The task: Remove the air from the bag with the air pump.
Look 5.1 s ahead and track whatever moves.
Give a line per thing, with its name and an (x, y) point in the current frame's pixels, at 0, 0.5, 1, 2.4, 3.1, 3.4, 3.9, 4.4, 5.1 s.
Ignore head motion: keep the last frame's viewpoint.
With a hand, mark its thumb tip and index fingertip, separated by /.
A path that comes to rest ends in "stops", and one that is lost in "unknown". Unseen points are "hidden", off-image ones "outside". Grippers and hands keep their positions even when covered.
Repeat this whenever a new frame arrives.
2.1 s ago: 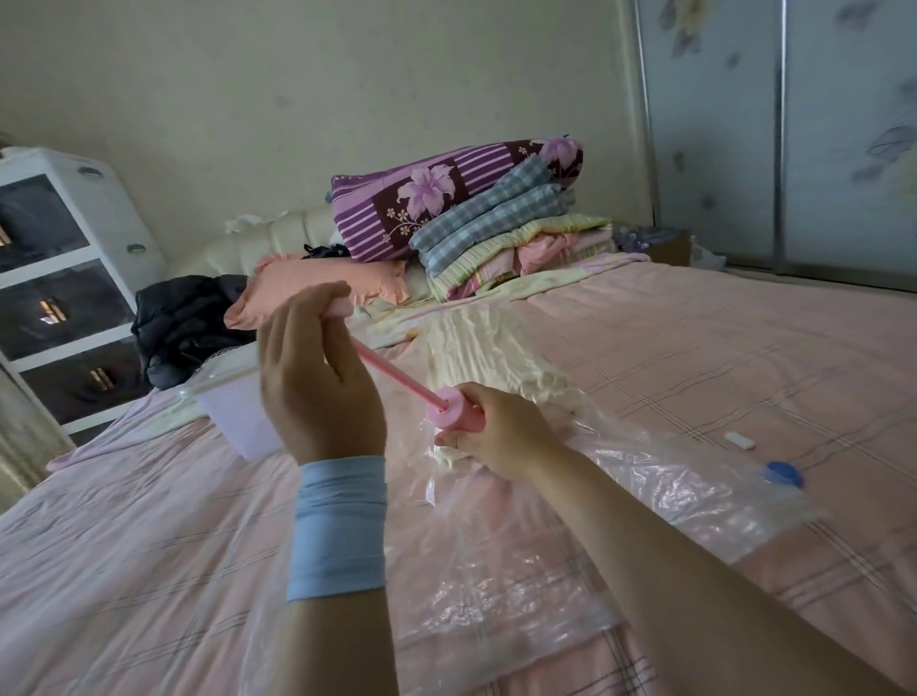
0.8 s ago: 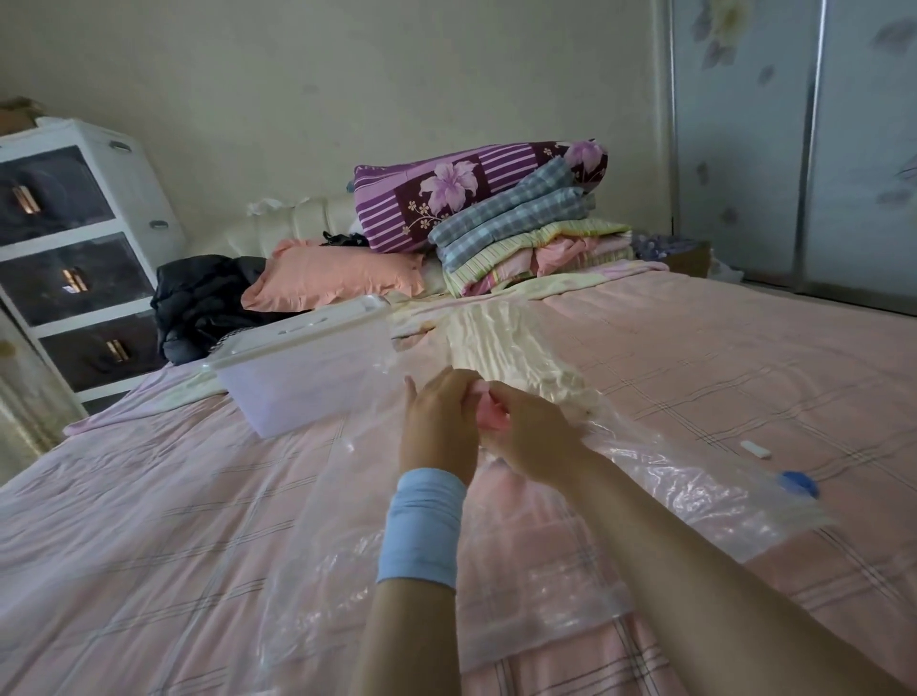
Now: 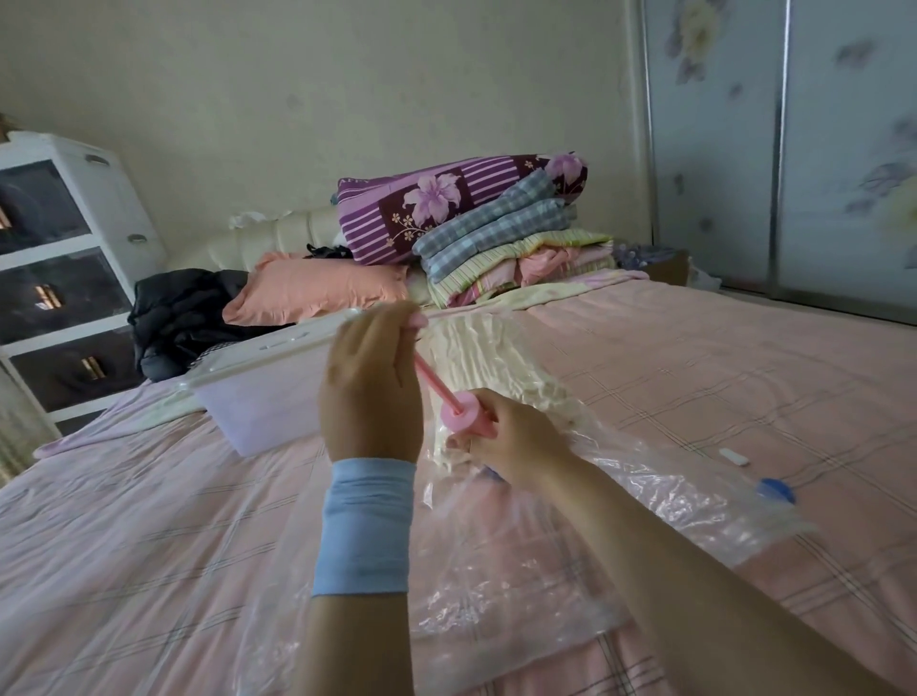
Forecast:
pink hand air pump: (464, 415) (462, 418) (460, 424) (472, 421) (471, 424) (469, 419) (475, 433) (479, 425) (495, 431)
left hand: (403, 324)/(413, 318) (406, 332)/(419, 331) (436, 394)/(447, 398) (394, 302)/(409, 296) (427, 350)/(444, 352) (439, 341)/(446, 343) (460, 407)/(469, 414) (452, 369)/(464, 371) (493, 429)/(502, 398)
right hand: (450, 436)/(456, 410) (443, 439)/(452, 408) (441, 446)/(448, 418) (453, 442)/(463, 415) (450, 447)/(462, 415) (450, 444)/(462, 414) (456, 454)/(459, 429) (460, 448)/(468, 423) (483, 419)/(470, 377)

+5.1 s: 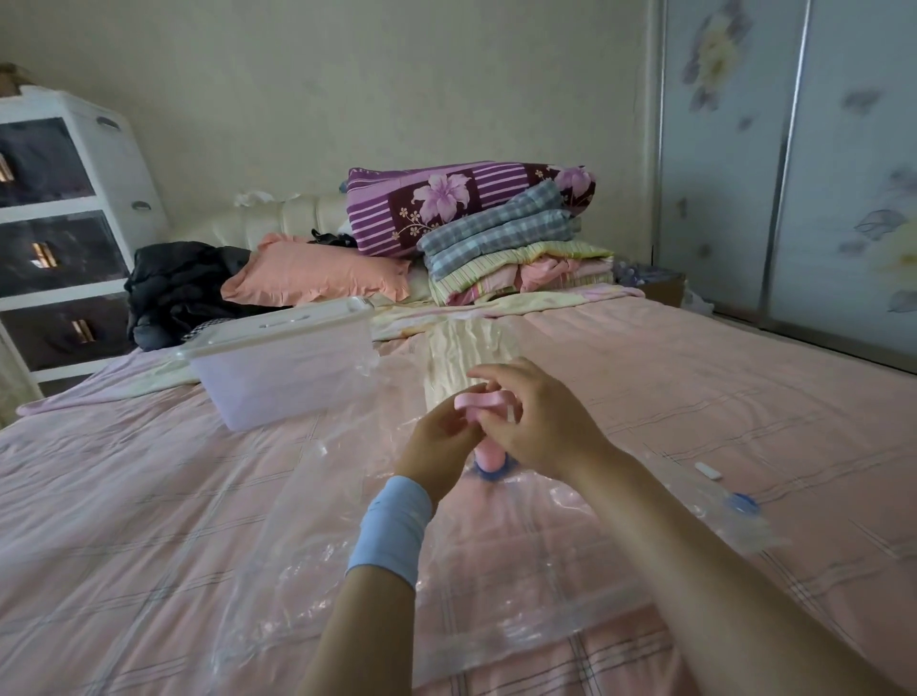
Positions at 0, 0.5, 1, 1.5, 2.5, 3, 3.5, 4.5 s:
pink hand air pump: (487, 423) (504, 408) (503, 414) (510, 426) (500, 418) stops
left hand: (486, 421)/(496, 393) (526, 427)/(513, 388) (533, 428)/(519, 395) (531, 439)/(525, 414) (528, 429)/(523, 405) (520, 430)/(515, 397) stops
right hand: (477, 411)/(468, 369) (519, 292)/(512, 294) (505, 356)/(500, 363) (517, 402)/(495, 386) (508, 394)/(487, 383) (501, 356)/(480, 351) (523, 308)/(499, 300) (516, 344)/(492, 337)

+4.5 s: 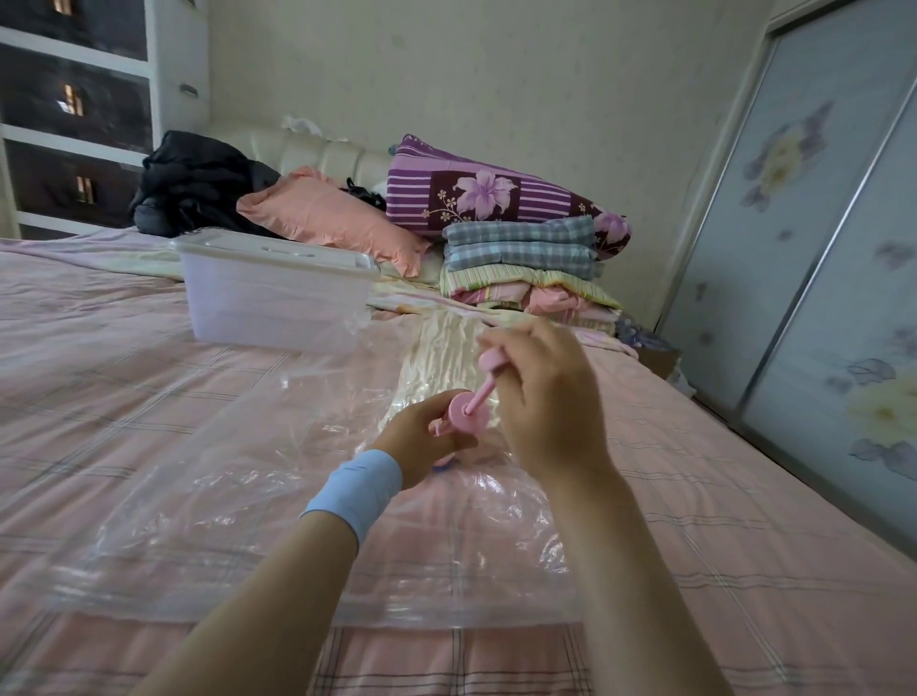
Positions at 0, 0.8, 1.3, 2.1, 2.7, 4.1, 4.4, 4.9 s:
pink hand air pump: (467, 413) (466, 417) (462, 411) (456, 417) (457, 421) (459, 416) (464, 439) (475, 446)
left hand: (481, 442)/(483, 401) (478, 440)/(481, 401) (480, 437)/(479, 396) (472, 438)/(481, 413) (473, 438)/(478, 424) (476, 436)/(477, 414) (476, 465)/(477, 421) (491, 476)/(495, 426)
right hand: (506, 348)/(485, 334) (522, 318)/(499, 304) (533, 293)/(515, 290) (476, 390)/(466, 368) (474, 401)/(463, 386) (472, 387)/(458, 377) (511, 311)/(489, 293) (552, 320)/(533, 305)

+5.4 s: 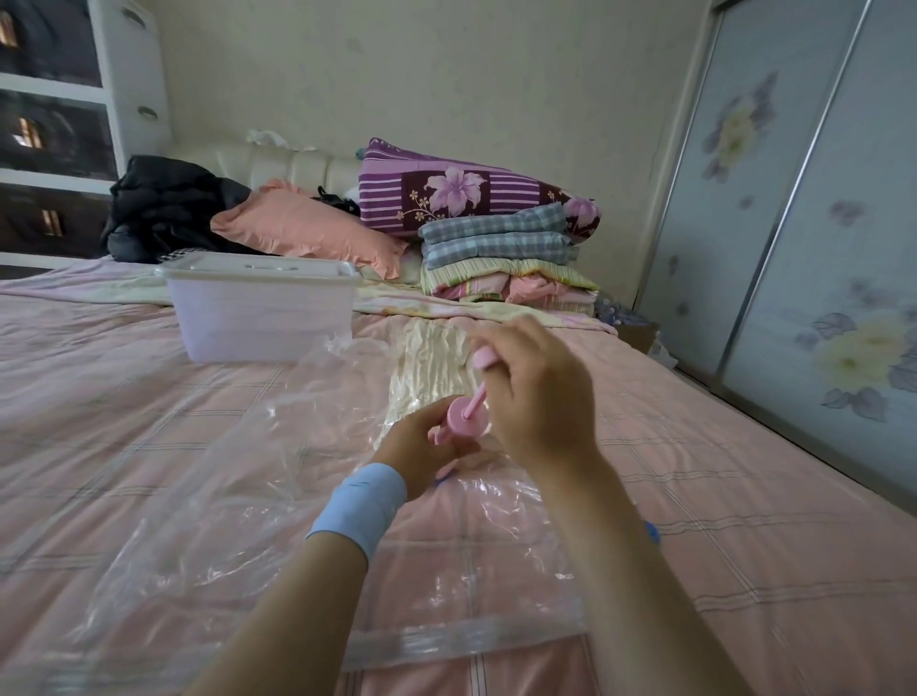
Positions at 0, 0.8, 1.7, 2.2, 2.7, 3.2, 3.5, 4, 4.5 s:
pink hand air pump: (466, 419) (460, 421) (452, 422) (456, 421) (464, 425) (460, 437) (462, 425) (460, 432) (457, 439)
left hand: (482, 442)/(481, 404) (481, 450)/(480, 405) (459, 447)/(470, 427) (476, 450)/(476, 414) (477, 451)/(484, 412) (473, 459)/(482, 441) (475, 452)/(476, 411) (475, 460)/(481, 435) (475, 463)/(480, 440)
right hand: (490, 342)/(475, 335) (496, 310)/(481, 300) (466, 394)/(452, 386) (491, 312)/(466, 289) (493, 352)/(478, 344) (467, 422)/(459, 414) (497, 324)/(485, 317) (475, 408)/(460, 406) (473, 418)/(456, 400)

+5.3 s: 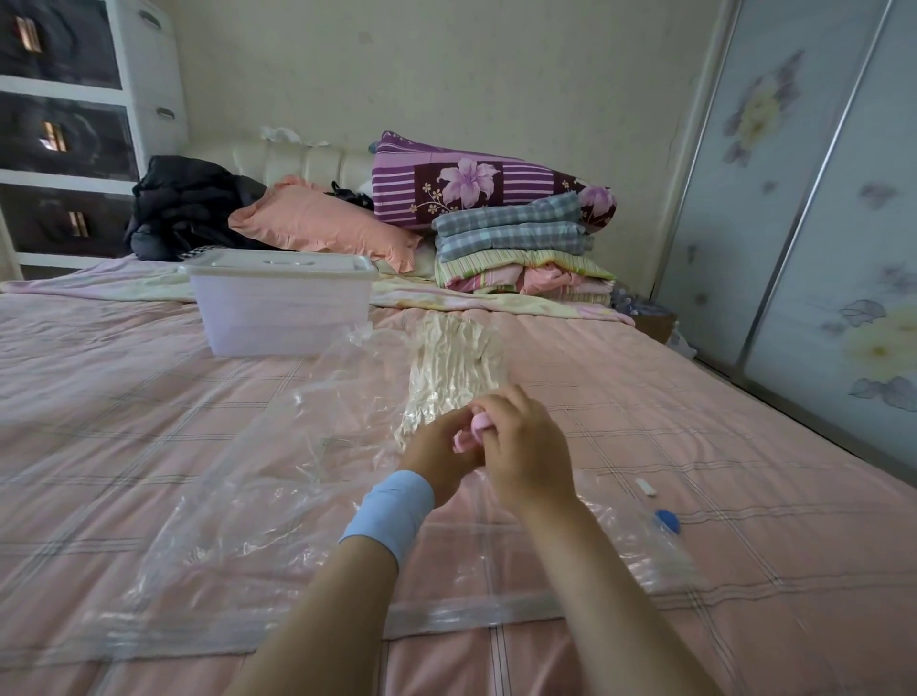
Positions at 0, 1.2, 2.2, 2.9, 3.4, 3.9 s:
pink hand air pump: (473, 433) (462, 403) (429, 394) (418, 396) (429, 391) (435, 401)
left hand: (490, 452)/(495, 435) (458, 364)/(468, 352) (406, 293)/(420, 285) (380, 294)/(399, 282) (392, 277)/(406, 280) (436, 374)/(434, 383)
right hand: (483, 424)/(473, 417) (429, 406)/(461, 371) (411, 412)/(432, 390) (400, 409)/(422, 388) (409, 412)/(428, 382) (412, 420)/(428, 388)

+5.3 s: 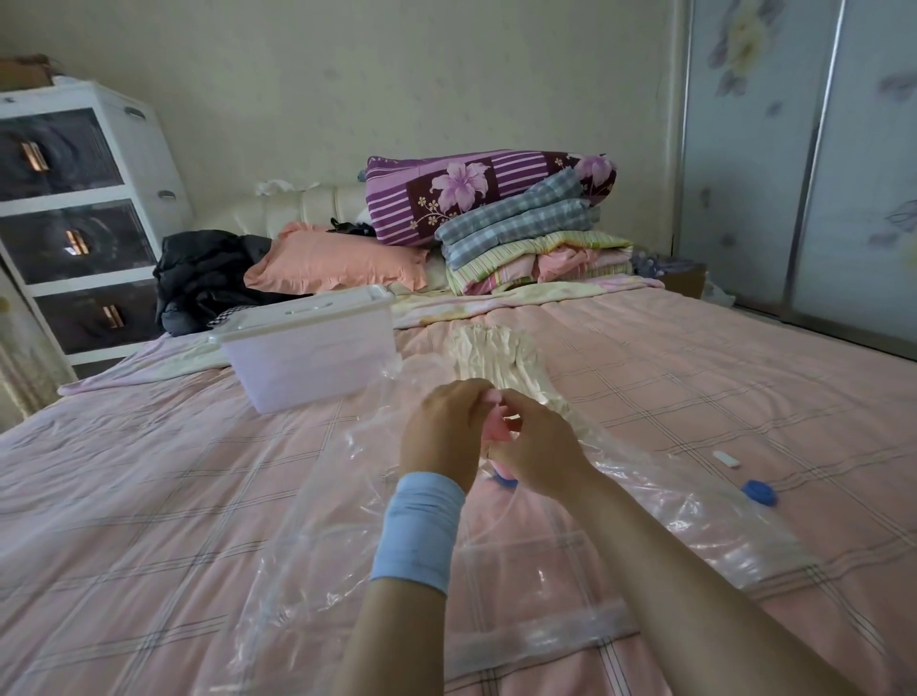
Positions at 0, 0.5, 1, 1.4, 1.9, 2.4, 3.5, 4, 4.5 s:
pink hand air pump: (494, 423) (492, 415) (488, 417) (487, 419) (487, 415) (496, 421) (488, 415) (505, 428) (516, 416)
left hand: (486, 390)/(491, 396) (433, 274)/(436, 279) (469, 391)/(478, 385) (434, 303)/(447, 304) (446, 308)/(455, 313) (488, 391)/(494, 399) (468, 319)/(467, 335) (504, 386)/(512, 383) (512, 442)/(521, 395)
right hand: (478, 443)/(481, 410) (471, 439)/(485, 405) (475, 440)/(480, 406) (468, 443)/(481, 404) (469, 439)/(481, 400) (478, 444)/(481, 408) (470, 442)/(482, 403) (485, 444)/(488, 407) (499, 413)/(496, 385)

